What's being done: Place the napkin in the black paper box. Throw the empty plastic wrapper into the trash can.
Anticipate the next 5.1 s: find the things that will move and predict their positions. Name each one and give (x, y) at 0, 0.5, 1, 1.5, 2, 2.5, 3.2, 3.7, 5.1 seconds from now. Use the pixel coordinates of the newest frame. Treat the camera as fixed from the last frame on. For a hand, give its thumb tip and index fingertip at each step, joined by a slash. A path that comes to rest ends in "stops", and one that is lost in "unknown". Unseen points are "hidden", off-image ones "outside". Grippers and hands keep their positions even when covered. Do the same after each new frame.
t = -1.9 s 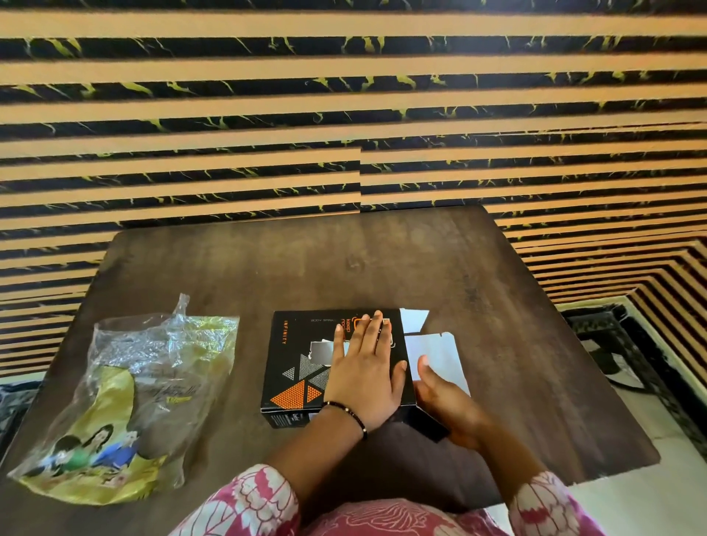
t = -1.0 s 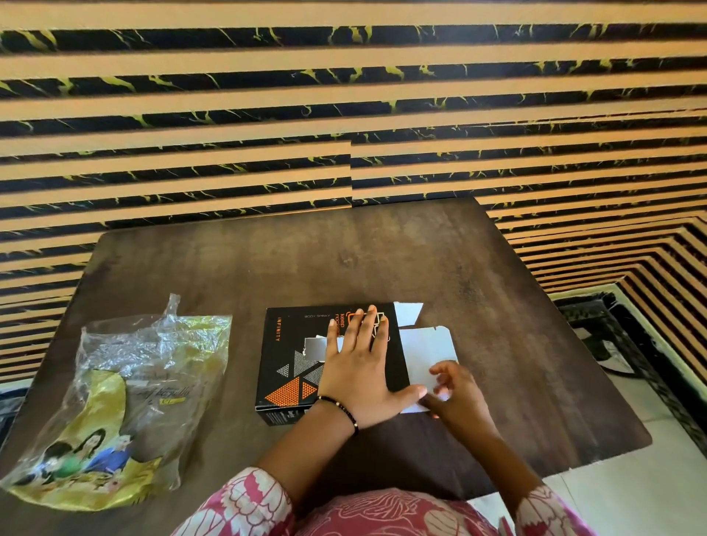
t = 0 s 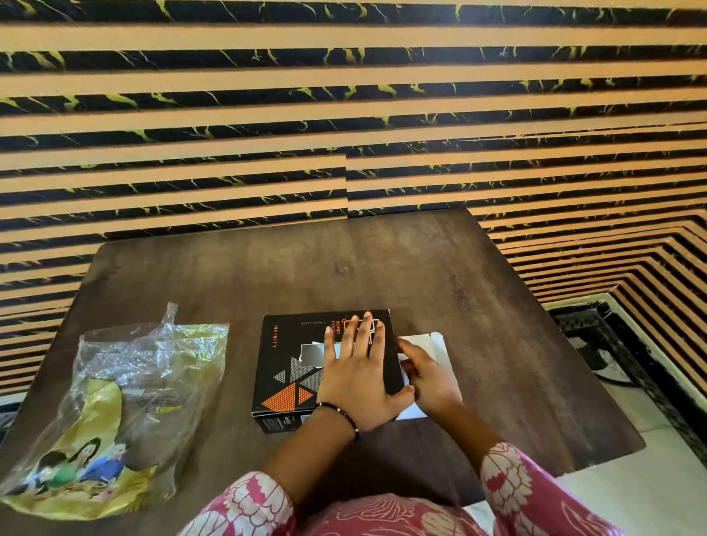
black paper box with orange triangles: (328, 369) (327, 368) (326, 368) (331, 368) (326, 370) (336, 347) (336, 236) (332, 218) (338, 223)
clear and yellow plastic wrapper: (124, 416) (124, 416) (124, 416) (124, 416) (124, 416) (124, 416) (124, 416) (124, 416) (294, 334)
left hand: (412, 381)/(380, 316) (412, 379)/(381, 315) (415, 381)/(382, 317) (407, 361)/(380, 316) (378, 356)/(377, 321) (324, 349)/(310, 320) (331, 227)/(318, 209) (329, 210)/(314, 192) (339, 371)/(333, 331)
right hand: (401, 370)/(393, 340) (446, 357)/(454, 345) (407, 357)/(401, 332) (402, 350)/(385, 330) (393, 365)/(397, 331) (359, 343)/(370, 309) (356, 225)/(359, 202) (353, 202)/(354, 186) (383, 369)/(388, 339)

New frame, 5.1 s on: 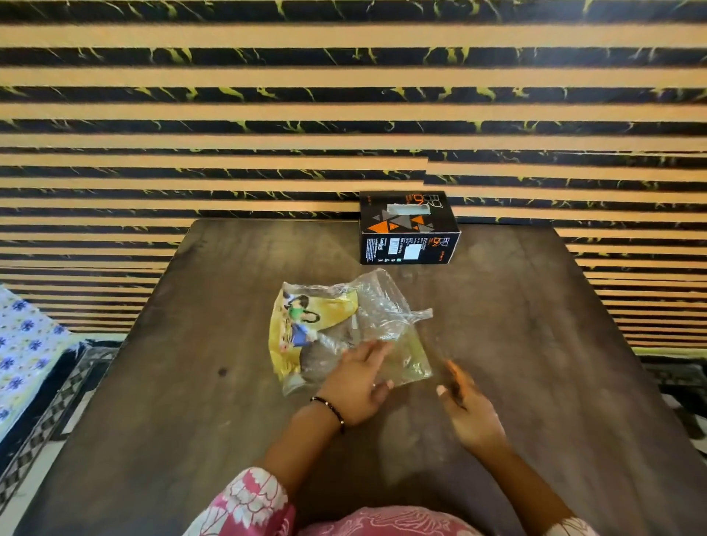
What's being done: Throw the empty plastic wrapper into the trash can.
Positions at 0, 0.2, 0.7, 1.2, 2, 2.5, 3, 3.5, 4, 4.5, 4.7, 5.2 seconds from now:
clear and yellow plastic wrapper: (347, 330) (351, 330) (375, 328) (377, 346) (401, 360) (410, 384) (437, 413) (552, 429) outside outside outside outside
left hand: (390, 380)/(389, 338) (327, 349)/(302, 320) (379, 378)/(377, 364) (392, 395)/(376, 363) (385, 389)/(389, 385) (392, 405)/(406, 395) (432, 422)/(453, 406) (592, 467)/(624, 449) outside outside outside outside
right hand: (436, 388)/(445, 357) (428, 384)/(439, 348) (382, 409)/(408, 361) (411, 400)/(404, 380) (408, 401)/(395, 375) (421, 387)/(418, 353) (452, 435)/(446, 407) (642, 534)/(651, 452) outside outside outside outside

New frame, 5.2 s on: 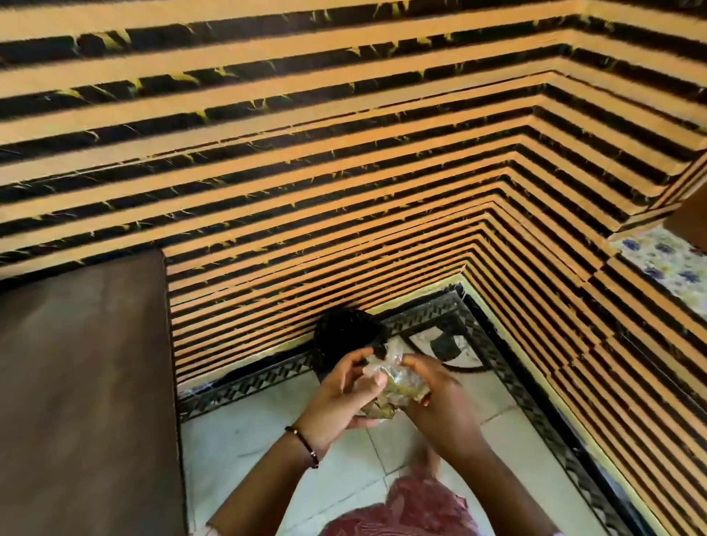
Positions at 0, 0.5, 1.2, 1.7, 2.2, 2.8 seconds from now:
clear and yellow plastic wrapper: (392, 381) (426, 300) (369, 316) (356, 317) (351, 335) (349, 347)
left hand: (390, 375)/(378, 353) (386, 305)/(376, 309) (366, 362)/(350, 348) (374, 362)/(355, 345) (366, 373)/(353, 354) (359, 386)/(348, 364)
right hand: (394, 393)/(392, 360) (437, 307)/(420, 288) (379, 316)/(372, 311) (364, 321)/(357, 308) (356, 354)/(342, 340) (348, 360)/(346, 357)

